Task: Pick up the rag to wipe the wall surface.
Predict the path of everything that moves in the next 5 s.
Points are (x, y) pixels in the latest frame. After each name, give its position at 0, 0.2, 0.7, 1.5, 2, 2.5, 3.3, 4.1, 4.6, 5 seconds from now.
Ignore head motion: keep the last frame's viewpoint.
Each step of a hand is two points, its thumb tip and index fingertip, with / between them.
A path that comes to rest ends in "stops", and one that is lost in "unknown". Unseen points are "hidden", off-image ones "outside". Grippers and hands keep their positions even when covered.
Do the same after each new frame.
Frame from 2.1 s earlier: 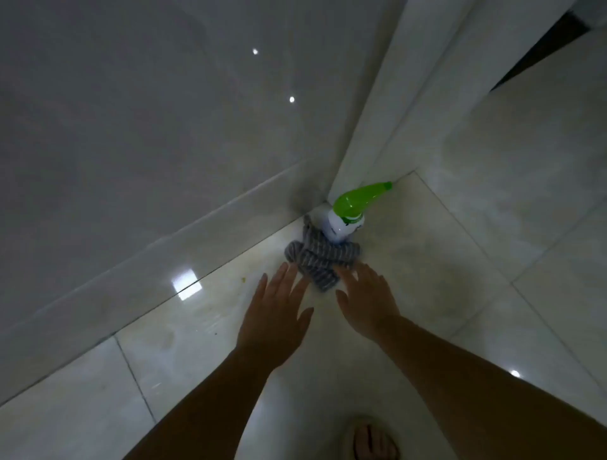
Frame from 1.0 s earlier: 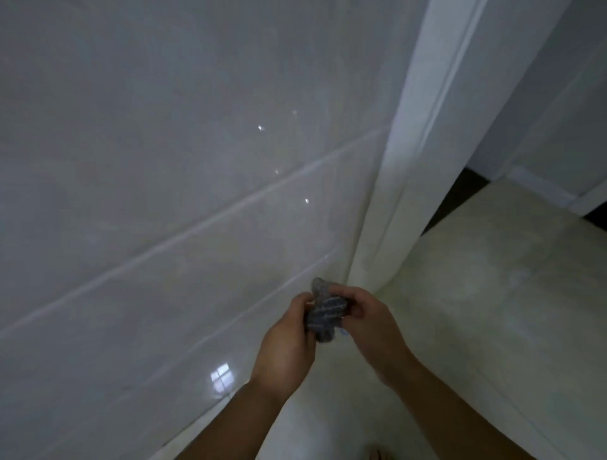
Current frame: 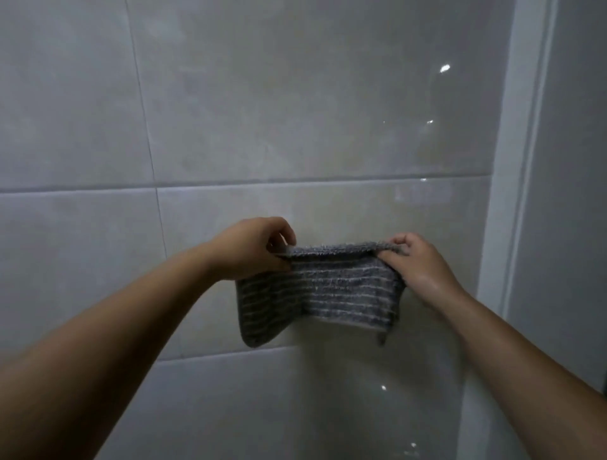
gray striped rag: (321, 287) (330, 244) (322, 138) (335, 79) outside outside (427, 11) outside outside outside
left hand: (291, 255)/(292, 243) (273, 206)/(275, 202) (242, 83)/(258, 88) (326, 83)/(318, 38) outside outside (431, 17)/outside outside outside outside
right hand: (377, 246)/(383, 241) (387, 208)/(390, 209) (377, 93)/(386, 101) (361, 67)/(359, 41) outside outside (441, 17)/outside outside outside outside

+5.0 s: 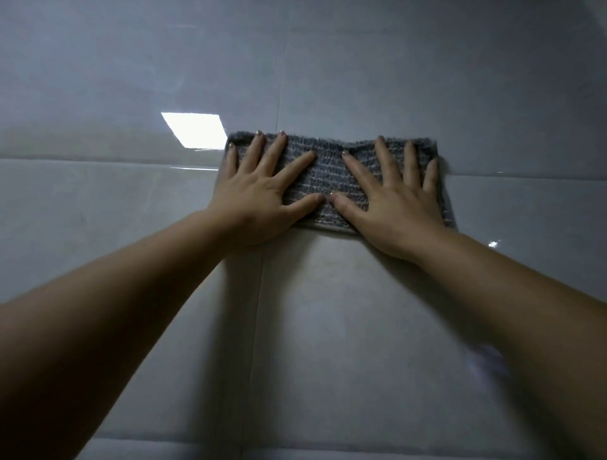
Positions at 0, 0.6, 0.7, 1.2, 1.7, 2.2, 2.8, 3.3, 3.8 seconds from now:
gray striped rag: (332, 184) (346, 232) (346, 273) (388, 272) (466, 267) (551, 256) outside outside (446, 323)
left hand: (320, 200)/(311, 150) (330, 256)/(319, 201) (330, 293)/(320, 233) (384, 300)/(364, 235) (476, 286)/(442, 224) (571, 284)/(524, 222) outside/(587, 196) outside/(593, 268) (425, 345)/(402, 274)
right hand: (334, 197)/(349, 152) (345, 250)/(359, 194) (345, 282)/(355, 225) (396, 288)/(407, 232) (479, 280)/(489, 227) (568, 280)/(571, 227) outside outside (443, 336)/(453, 275)

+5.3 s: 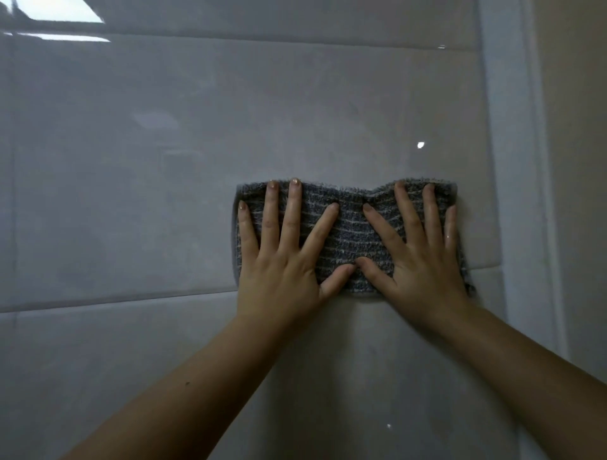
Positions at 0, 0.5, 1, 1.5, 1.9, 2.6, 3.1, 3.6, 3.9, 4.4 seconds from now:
gray striped rag: (349, 241) (408, 210) (369, 238) (237, 203) (66, 157) outside outside outside outside outside
left hand: (345, 262)/(325, 203) (411, 220)/(391, 165) (363, 257)/(346, 202) (210, 221)/(195, 160) (27, 176)/(15, 105) outside outside outside outside outside
right hand: (359, 255)/(368, 205) (418, 217)/(426, 169) (377, 251)/(389, 201) (234, 216)/(250, 160) (58, 168)/(81, 107) outside outside outside outside outside

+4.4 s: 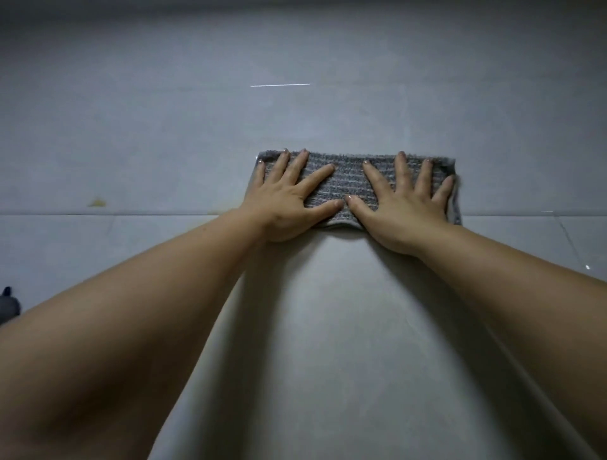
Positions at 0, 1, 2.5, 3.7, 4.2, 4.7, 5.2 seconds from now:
gray striped rag: (352, 191) (227, 226) (302, 297) (282, 456) (385, 305) (423, 323) (508, 294)
left hand: (339, 204)/(332, 163) (203, 237)/(207, 194) (275, 319)/(270, 261) outside/(241, 395) (367, 323)/(348, 263) (419, 333)/(393, 268) (502, 313)/(468, 252)
right hand: (347, 195)/(367, 160) (216, 234)/(239, 190) (300, 309)/(318, 252) outside/(307, 393) (388, 320)/(401, 263) (433, 334)/(436, 275) (518, 309)/(517, 253)

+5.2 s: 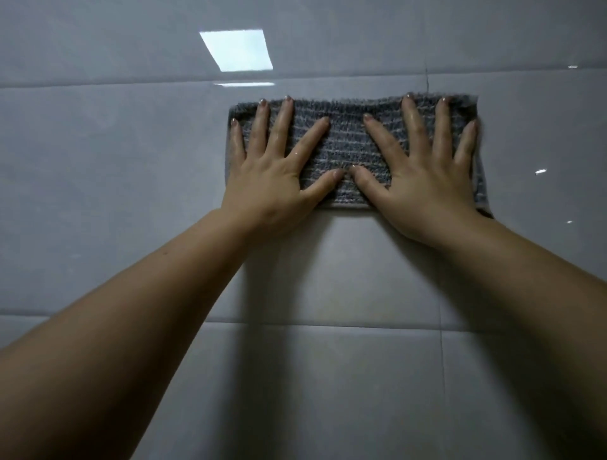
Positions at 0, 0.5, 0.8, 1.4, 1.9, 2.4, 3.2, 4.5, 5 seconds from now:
gray striped rag: (352, 154) (332, 275) (249, 289) (294, 309) (137, 329) (28, 343) outside (158, 407) (276, 456)
left hand: (335, 169)/(323, 114) (306, 297)/(296, 238) (234, 307)/(225, 247) (272, 323)/(266, 262) (105, 341)/(104, 281) outside outside (147, 418)/(139, 352) outside/(248, 399)
right hand: (356, 166)/(372, 114) (330, 290)/(352, 235) (257, 307)/(273, 250) (300, 323)/(325, 268) (130, 338)/(157, 282) (17, 357)/(42, 298) outside (164, 416)/(190, 353) outside/(302, 408)

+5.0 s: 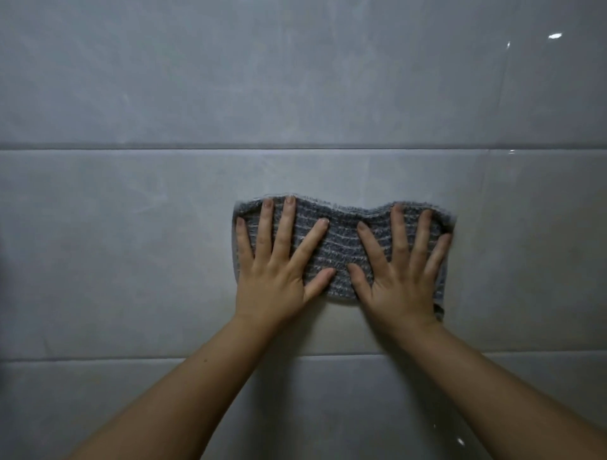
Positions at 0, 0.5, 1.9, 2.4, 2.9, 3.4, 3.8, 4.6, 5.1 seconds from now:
gray striped rag: (341, 252) (414, 209) (108, 313) (183, 345) (313, 333) (432, 306) (515, 174) (606, 179) outside
left hand: (328, 264)/(316, 217) (396, 226)/(389, 176) (99, 326)/(69, 284) (177, 356)/(147, 314) (310, 347)/(295, 303) (424, 316)/(418, 271) (512, 190)/(505, 140) (602, 191)/(591, 136) outside
right hand: (349, 262)/(361, 220) (423, 221)/(442, 181) (117, 320)/(112, 283) (195, 351)/(192, 316) (329, 339)/(332, 308) (438, 311)/(443, 280) (525, 188)/(537, 145) outside outside

